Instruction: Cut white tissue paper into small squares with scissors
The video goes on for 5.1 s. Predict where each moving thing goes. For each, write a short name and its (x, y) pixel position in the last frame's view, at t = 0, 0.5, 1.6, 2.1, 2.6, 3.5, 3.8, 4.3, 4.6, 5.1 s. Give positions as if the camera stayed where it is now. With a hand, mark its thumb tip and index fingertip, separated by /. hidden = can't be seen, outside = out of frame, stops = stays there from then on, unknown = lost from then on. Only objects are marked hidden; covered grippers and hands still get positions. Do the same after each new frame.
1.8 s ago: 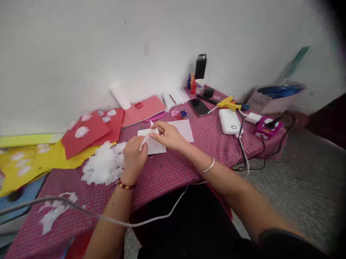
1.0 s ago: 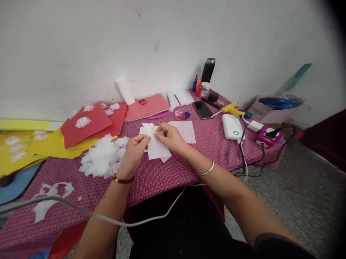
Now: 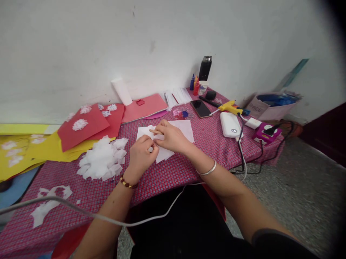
white tissue paper sheet: (161, 149) (160, 150) (160, 153) (160, 152) (158, 149) (161, 140) (158, 141) (160, 142) (160, 139) (159, 137)
left hand: (154, 144)/(153, 150) (153, 142)/(151, 143) (150, 144)/(152, 149) (151, 145)/(151, 151) (150, 138)/(148, 142) (155, 143)/(156, 145) (149, 135)/(153, 142) (155, 146)/(154, 145) (157, 145)/(155, 149) (157, 144)/(153, 150)
right hand: (156, 139)/(156, 137) (156, 135)/(160, 136) (153, 138)/(149, 138) (157, 135)/(155, 136) (156, 133)/(156, 134) (160, 124)/(163, 127) (156, 129)/(159, 131) (159, 126)/(161, 129) (163, 127)/(165, 128) (154, 139)/(157, 130)

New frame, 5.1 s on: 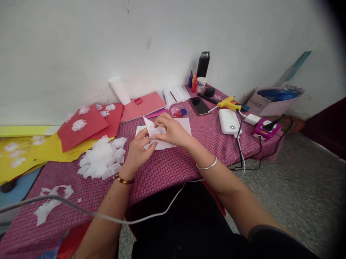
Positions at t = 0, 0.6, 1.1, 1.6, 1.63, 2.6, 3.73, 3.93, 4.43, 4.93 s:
white tissue paper sheet: (157, 135) (161, 141) (155, 146) (156, 149) (156, 149) (158, 141) (155, 146) (153, 145) (152, 149) (154, 148)
white tissue paper sheet: hidden hidden hidden hidden hidden (169, 139) (168, 144) (168, 141) (167, 146) (168, 146)
small brown snip scissors: hidden (163, 121) (159, 133) (156, 133) (156, 133) (165, 122) (161, 127) (163, 123) (160, 129) (162, 126)
left hand: (155, 143)/(151, 149) (158, 146)/(153, 153) (149, 137)/(146, 141) (150, 141)/(148, 146) (150, 141)/(148, 146) (149, 138)/(145, 149) (146, 135)/(142, 147) (143, 134)/(140, 145) (146, 135)/(145, 138) unknown
right hand: (152, 137)/(154, 129) (163, 127)/(165, 129) (156, 136)/(153, 135) (153, 140)/(152, 137) (153, 139)/(153, 138) (160, 125)/(163, 128) (154, 132)/(157, 131) (158, 128)/(161, 130) (152, 134)/(156, 133) (156, 129)/(159, 130)

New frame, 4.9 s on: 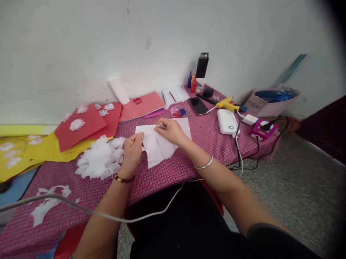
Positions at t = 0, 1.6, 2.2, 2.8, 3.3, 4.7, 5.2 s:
white tissue paper sheet: (153, 147) hidden (139, 138) (138, 139) (138, 138) (143, 136) (114, 133)
white tissue paper sheet: (168, 146) (162, 137) (158, 142) (161, 140) (163, 139) (164, 135) (179, 104)
small brown snip scissors: (161, 126) hidden (157, 135) (158, 133) (158, 130) (159, 129) (198, 95)
right hand: (155, 128)/(158, 130) (162, 122)/(162, 116) (156, 138)/(156, 139) (156, 135)/(158, 138) (152, 133)/(154, 130) (153, 133)/(156, 135) (181, 96)/(180, 98)

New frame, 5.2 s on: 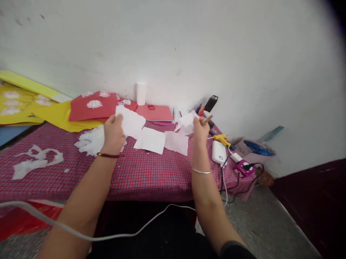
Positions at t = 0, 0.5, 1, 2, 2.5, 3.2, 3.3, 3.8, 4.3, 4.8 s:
white tissue paper sheet: (131, 122) (136, 124) (146, 138) (153, 142) (153, 144) stops
white tissue paper sheet: (187, 122) (182, 141) stops
small brown snip scissors: (206, 121) (153, 127) (162, 128) (165, 125) (166, 126) (163, 126) (164, 126) (166, 126) (164, 128) (163, 128)
left hand: (124, 113)/(124, 116) (139, 122)/(136, 119) (150, 129)/(147, 119) (152, 132)/(150, 134) (155, 134)/(154, 137) (154, 137)/(152, 138) stops
right hand: (194, 117)/(192, 118) (146, 130)/(145, 127) (152, 126)/(150, 130) (154, 129)/(157, 132) (156, 127)/(156, 132) (153, 133)/(155, 133) (153, 133)/(155, 133) (155, 132)/(155, 132) (154, 135)/(157, 135) (155, 135)/(156, 136)

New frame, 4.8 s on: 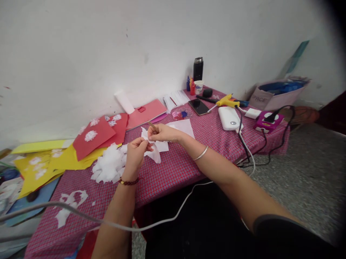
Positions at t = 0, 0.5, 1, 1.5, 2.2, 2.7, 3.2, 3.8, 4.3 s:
left hand: (150, 141)/(149, 144) (151, 141)/(151, 145) (153, 144)/(153, 148) (153, 145)/(154, 146) (153, 144)/(154, 148) (152, 142)/(152, 141) (150, 138)/(149, 141) (145, 137)/(147, 144) (154, 153)/(154, 154)
right hand: (149, 139)/(150, 140) (148, 141)/(152, 140) (149, 143)/(152, 140) (148, 143)/(153, 139) (149, 142)/(153, 139) (151, 137)/(151, 136) (146, 134)/(145, 136) (148, 134)/(153, 135) (149, 132)/(155, 134)

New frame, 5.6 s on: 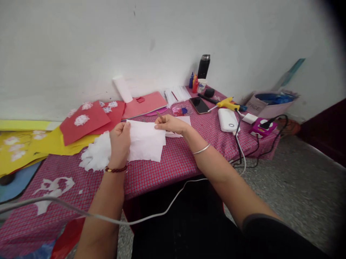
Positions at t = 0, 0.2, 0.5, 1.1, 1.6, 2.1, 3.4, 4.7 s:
white tissue paper sheet: (146, 141) (146, 141) (148, 139) (152, 147) (152, 147) (153, 147) (148, 127) (147, 128)
small brown snip scissors: (161, 119) (160, 117) (161, 113) (154, 127) (156, 122) (157, 118) (157, 120) (154, 124)
left hand: (129, 123)/(132, 128) (138, 125)/(137, 126) (148, 132)/(145, 127) (150, 137)/(149, 130) (147, 133)/(146, 131) (151, 128)/(150, 136) (150, 135)/(149, 137) (149, 134)/(147, 139)
right hand: (154, 128)/(158, 129) (153, 127)/(159, 127) (153, 116)/(161, 125) (152, 136)/(157, 133) (150, 131)/(153, 132) (148, 127)/(152, 129) (150, 130)/(154, 126) (152, 130)/(153, 129)

